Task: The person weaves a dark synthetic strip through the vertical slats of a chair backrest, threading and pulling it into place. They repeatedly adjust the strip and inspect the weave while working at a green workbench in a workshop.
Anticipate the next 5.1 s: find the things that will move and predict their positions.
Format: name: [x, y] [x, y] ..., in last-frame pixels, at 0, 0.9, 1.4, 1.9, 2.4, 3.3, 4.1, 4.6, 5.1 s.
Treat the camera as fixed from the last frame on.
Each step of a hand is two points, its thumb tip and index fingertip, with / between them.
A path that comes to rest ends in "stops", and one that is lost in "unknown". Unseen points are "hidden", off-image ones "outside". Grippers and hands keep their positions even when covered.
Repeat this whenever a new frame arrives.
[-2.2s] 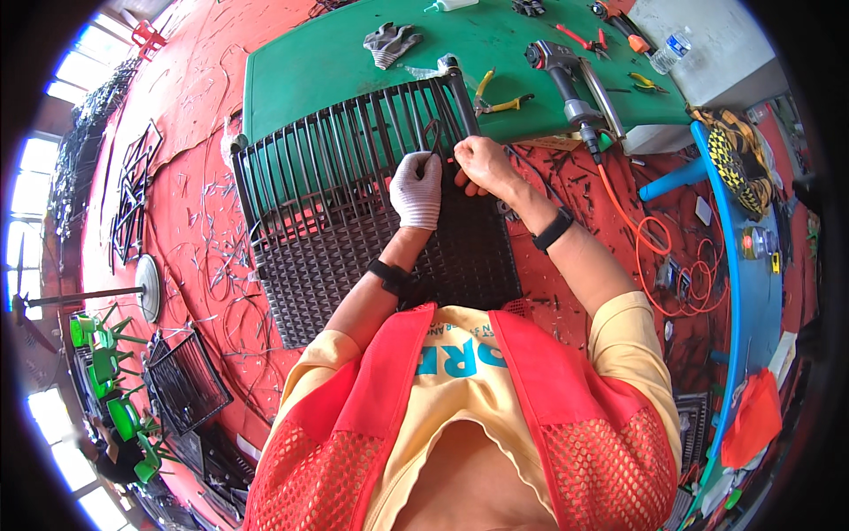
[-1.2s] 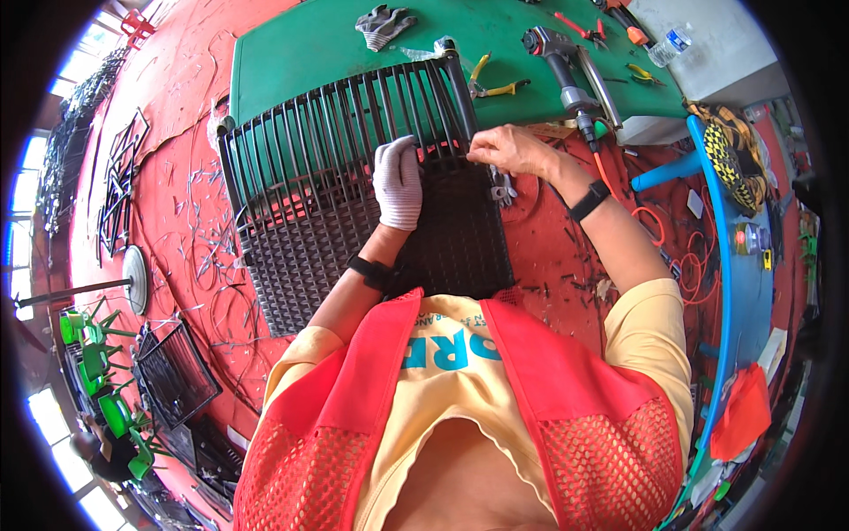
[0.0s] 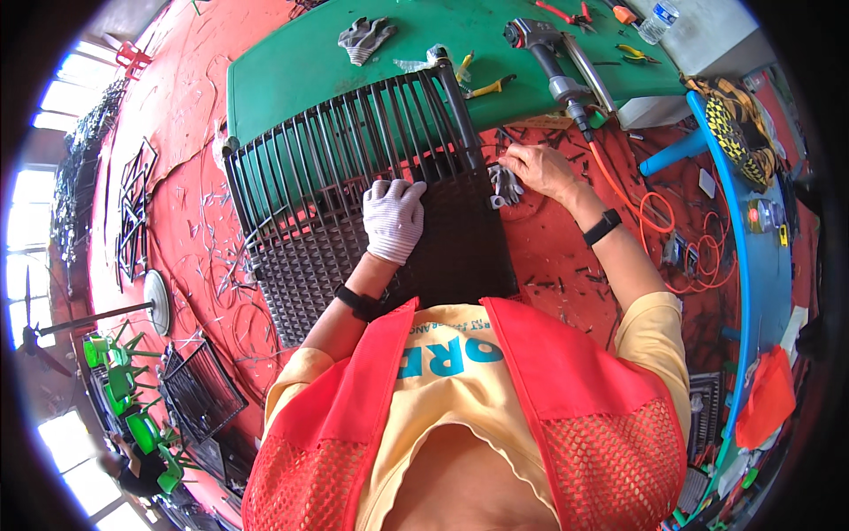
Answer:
dark woven chair backrest: [371, 206] [379, 204] [387, 202] [379, 199] [382, 185] [391, 181] [388, 178] [388, 171] [391, 168]
left hand: [415, 201]/[421, 186] [419, 75]/[415, 80] [427, 76]/[425, 78] [426, 78]/[419, 82] [423, 63]/[419, 57] [423, 69]/[419, 61] stops
right hand: [501, 158]/[511, 160] [431, 82]/[439, 92] [437, 77]/[444, 84] [430, 80]/[439, 85] [449, 71]/[433, 78] [438, 77]/[425, 86] [431, 91]/[422, 99] [436, 76]/[426, 87] [436, 69]/[421, 79]

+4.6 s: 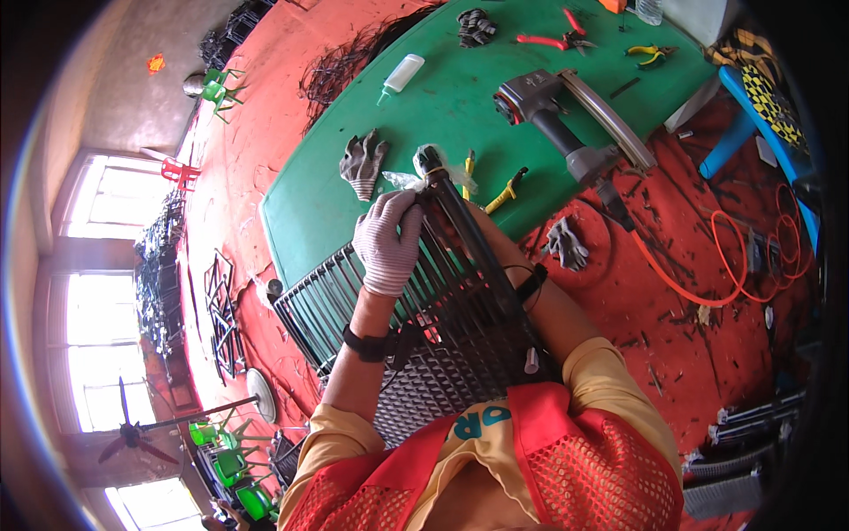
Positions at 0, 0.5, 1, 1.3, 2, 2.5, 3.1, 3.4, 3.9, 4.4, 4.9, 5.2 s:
dark woven chair backrest: [418, 325] [421, 319] [418, 328] [420, 344] [436, 329] [420, 331] [376, 413] [358, 496] outside outside outside outside
left hand: [416, 209]/[412, 197] [417, 204]/[412, 200] [426, 197]/[421, 198] [435, 187]/[425, 188] [446, 189]/[447, 176] [427, 187]/[428, 181] [295, 276]/[317, 236] [298, 417]/[327, 380] outside [430, 516]/outside [426, 496]/[450, 465] [427, 513]/[460, 521]
right hand: [439, 196]/[434, 213] [437, 187]/[426, 204] [461, 180]/[468, 175] [451, 201]/[454, 190] [452, 169]/[467, 170] [449, 177]/[469, 174] [381, 270]/[399, 228] [418, 435]/[404, 365] outside/[521, 503] outside [485, 530]/outside outside

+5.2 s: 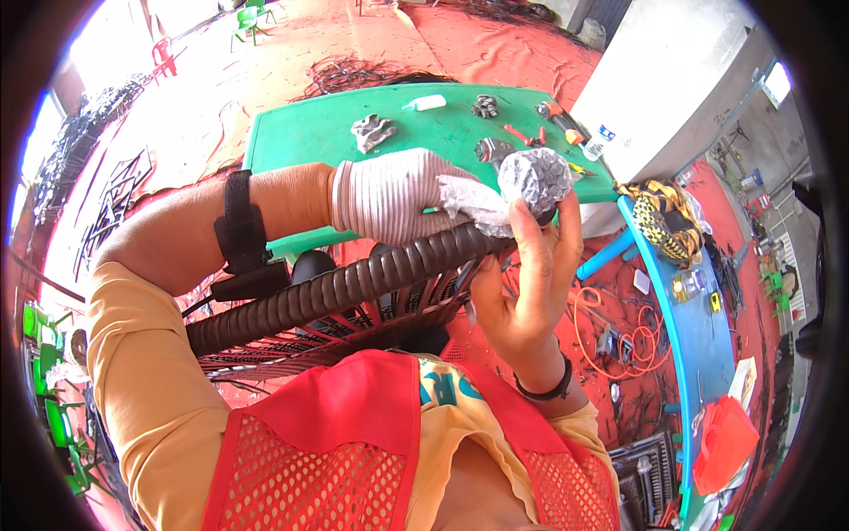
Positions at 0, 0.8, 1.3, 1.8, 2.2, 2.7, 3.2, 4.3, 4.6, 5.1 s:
dark woven chair backrest: [358, 325] [371, 299] [372, 302] [375, 308] [374, 316] [370, 303] [348, 254] [343, 261] stops
dark synthetic weaving strip: hidden hidden hidden hidden hidden hidden hidden [406, 221] [410, 224] [337, 232]
left hand: [460, 235]/[497, 219] [467, 207]/[504, 199] [453, 208]/[492, 189] [452, 208]/[494, 195] [475, 211]/[503, 193] [463, 191]/[485, 184] [387, 151]/[375, 150] [371, 264]/[366, 232] [374, 272]/[370, 253] [247, 258]/[239, 239]
right hand: [498, 251]/[521, 198] [509, 225]/[519, 175] [506, 217]/[509, 173] [510, 233]/[521, 197] [522, 223]/[534, 203] [483, 222]/[518, 192] [433, 175]/[440, 181] [456, 232]/[451, 235] [465, 225]/[459, 234] [471, 227]/[472, 217]

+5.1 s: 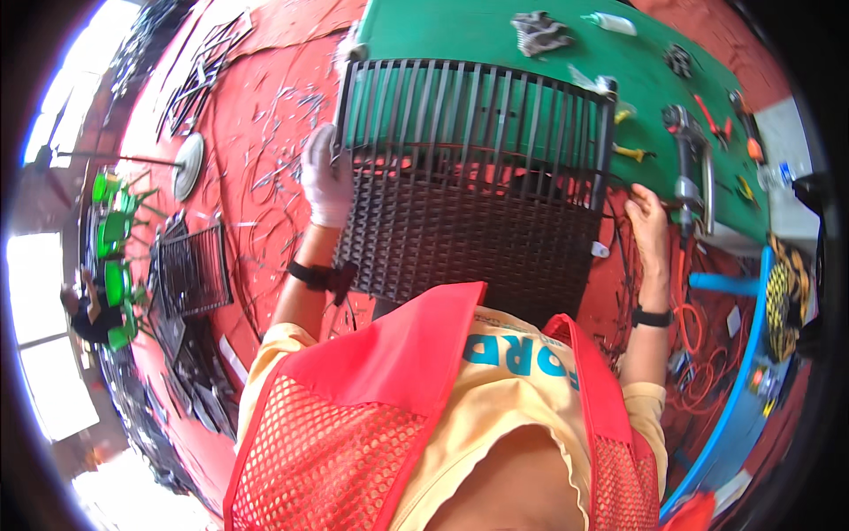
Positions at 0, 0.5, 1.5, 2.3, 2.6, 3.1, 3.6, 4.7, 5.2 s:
dark synthetic weaving strip: [471, 150] [464, 143] [482, 110] [656, 156] [660, 145] [359, 85] [384, 90] [409, 79] [420, 86]
left hand: [346, 153]/[339, 131] [328, 158]/[334, 147] [328, 73]/[327, 69] [344, 51]/[348, 60] [308, 86]/[314, 95] [297, 70]/[303, 91] [307, 107]/[314, 131] [340, 101]/[347, 108] [338, 97]/[338, 108]
right hand: [626, 197]/[630, 183] [660, 185]/[659, 195] [665, 135]/[668, 130] [627, 80]/[626, 85] [634, 98]/[631, 108] [650, 159]/[648, 159] [635, 169]/[637, 173] [555, 84]/[554, 58] [564, 81]/[560, 84]

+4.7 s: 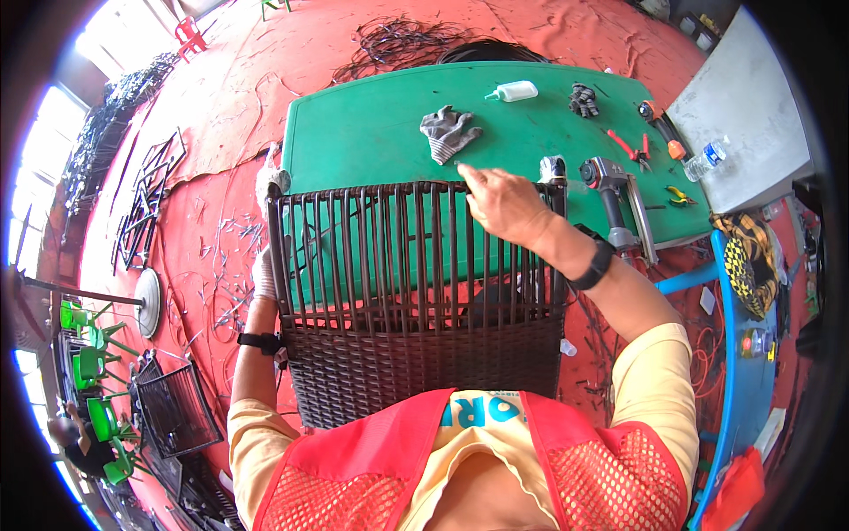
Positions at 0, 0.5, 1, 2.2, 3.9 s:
dark synthetic weaving strip: [338, 219] [351, 222] [374, 229] [387, 243] [422, 282]
left hand: [279, 241]/[287, 246] [277, 240]/[279, 249] [276, 272]/[276, 274] [235, 276]/[245, 295] [218, 279]/[218, 268]
right hand: [474, 192]/[467, 165] [482, 178]/[478, 182] [458, 177]/[471, 185] [496, 183]/[493, 187] [549, 282]/[538, 282]

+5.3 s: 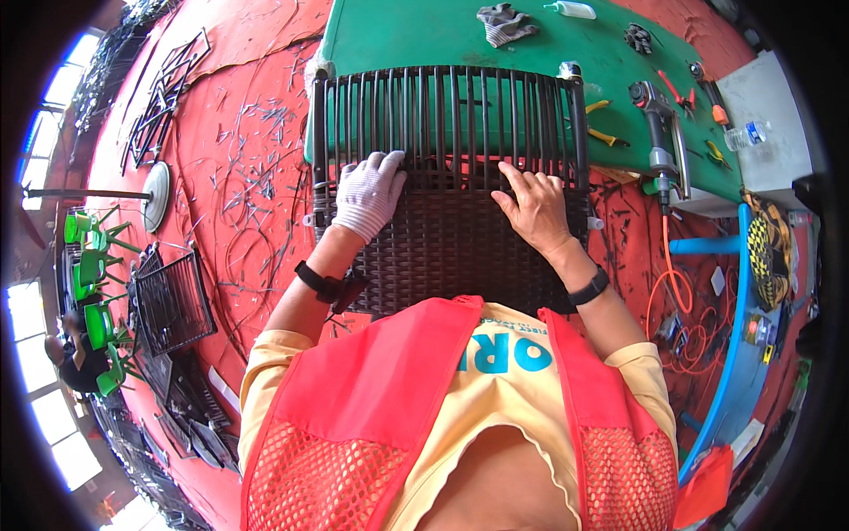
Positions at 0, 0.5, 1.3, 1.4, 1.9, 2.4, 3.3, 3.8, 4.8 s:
dark woven chair backrest: [451, 189] [451, 189] [451, 189] [451, 189] [458, 185] [463, 188] [474, 192] [471, 194] [460, 189]
dark synthetic weaving strip: [451, 173] [455, 179] [445, 180] [445, 180] [451, 181] [456, 185] [315, 188] [320, 171] [318, 181]
left hand: [403, 178]/[399, 153] [435, 188]/[416, 175] [304, 179]/[294, 157] [307, 167]/[300, 149] [328, 162]/[349, 166] [329, 167]/[344, 161] [307, 182]/[307, 179] [302, 177]/[308, 168] [299, 183]/[309, 191]
right hand: [497, 196]/[505, 166] [479, 187]/[499, 172] [551, 180]/[564, 157] [604, 157]/[616, 149] [595, 173]/[593, 178] [585, 139]/[603, 134] [595, 156]/[615, 165] [595, 163]/[597, 166] [480, 185]/[479, 176]

